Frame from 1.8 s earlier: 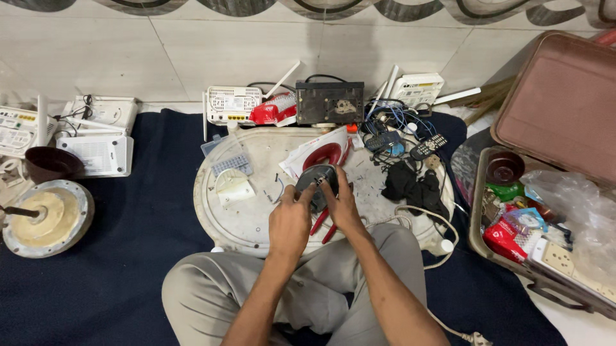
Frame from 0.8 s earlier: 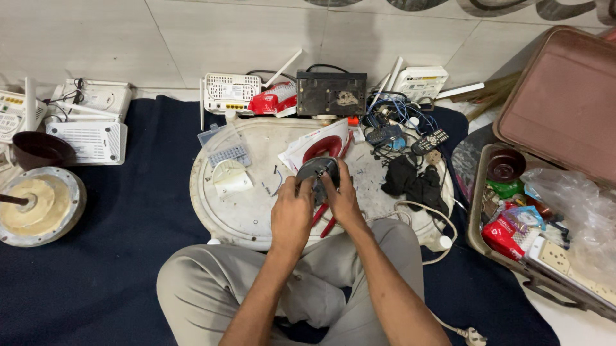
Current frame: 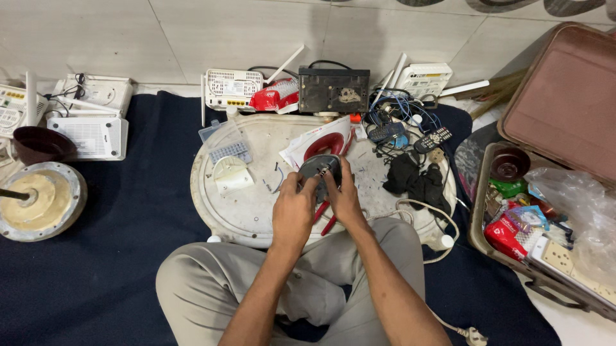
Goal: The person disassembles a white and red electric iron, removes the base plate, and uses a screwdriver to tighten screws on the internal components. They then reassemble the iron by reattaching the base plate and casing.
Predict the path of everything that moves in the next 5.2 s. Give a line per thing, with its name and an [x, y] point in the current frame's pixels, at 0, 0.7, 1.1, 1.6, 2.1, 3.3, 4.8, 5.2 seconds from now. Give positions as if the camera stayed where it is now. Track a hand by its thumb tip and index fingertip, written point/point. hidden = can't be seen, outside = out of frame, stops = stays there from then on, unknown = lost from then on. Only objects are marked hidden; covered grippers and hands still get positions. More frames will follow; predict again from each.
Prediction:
left hand: [314, 193]/[316, 177] [314, 191]/[314, 177] [310, 194]/[316, 175] [317, 188]/[307, 183] [316, 191]/[312, 175] [310, 186]/[314, 188] [319, 190]/[314, 175] [318, 184]/[326, 192]

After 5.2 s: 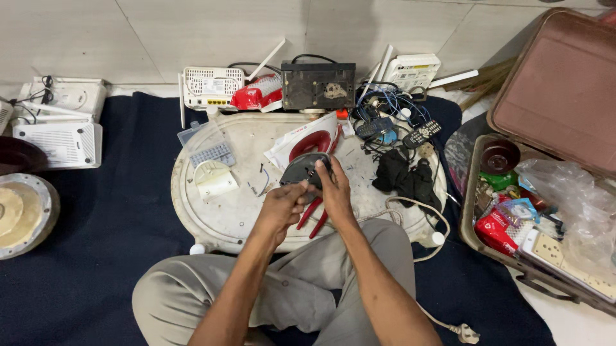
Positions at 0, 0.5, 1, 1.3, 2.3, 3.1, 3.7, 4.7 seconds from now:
left hand: [303, 184]/[312, 192] [299, 184]/[301, 183] [304, 191]/[295, 187] [308, 186]/[300, 183] [306, 180]/[307, 188] [316, 187]/[301, 180] [308, 186]/[299, 190] [299, 193]/[295, 184]

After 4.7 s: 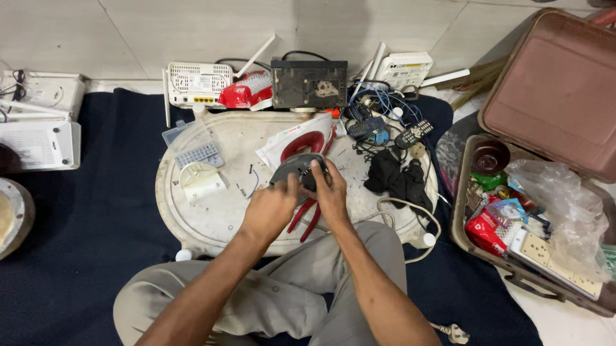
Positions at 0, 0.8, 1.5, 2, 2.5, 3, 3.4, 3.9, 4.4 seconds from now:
green-handled screwdriver: [290, 186] [289, 188] [288, 192] [289, 189] [288, 188] [287, 188] [283, 195] [285, 190] [279, 200]
left hand: [293, 193]/[288, 184] [301, 181]/[292, 182] [291, 184]/[306, 192] [286, 194]/[283, 180] [289, 179]/[302, 194] [283, 195]/[279, 180] [288, 181]/[302, 192] [288, 197]/[279, 185] [286, 177]/[299, 189]

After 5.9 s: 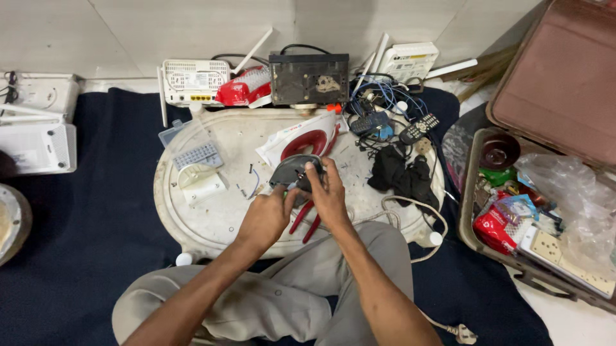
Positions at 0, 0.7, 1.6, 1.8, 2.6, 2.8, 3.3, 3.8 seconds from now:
green-handled screwdriver: [286, 193] [286, 193] [283, 187] [283, 189] [284, 192] [283, 191] [280, 188] [268, 206]
left hand: [295, 193]/[285, 195] [291, 180]/[304, 190] [289, 191]/[276, 179] [291, 190]/[277, 182] [296, 188]/[299, 204] [291, 192]/[283, 196] [285, 190]/[270, 189] [275, 207]/[281, 219]
right hand: [310, 166]/[311, 161] [307, 166]/[310, 163] [306, 167]/[310, 164] [307, 169]/[310, 165] [306, 171]/[308, 169] [303, 171]/[304, 169] [302, 170]/[305, 166] [299, 178]/[311, 160]

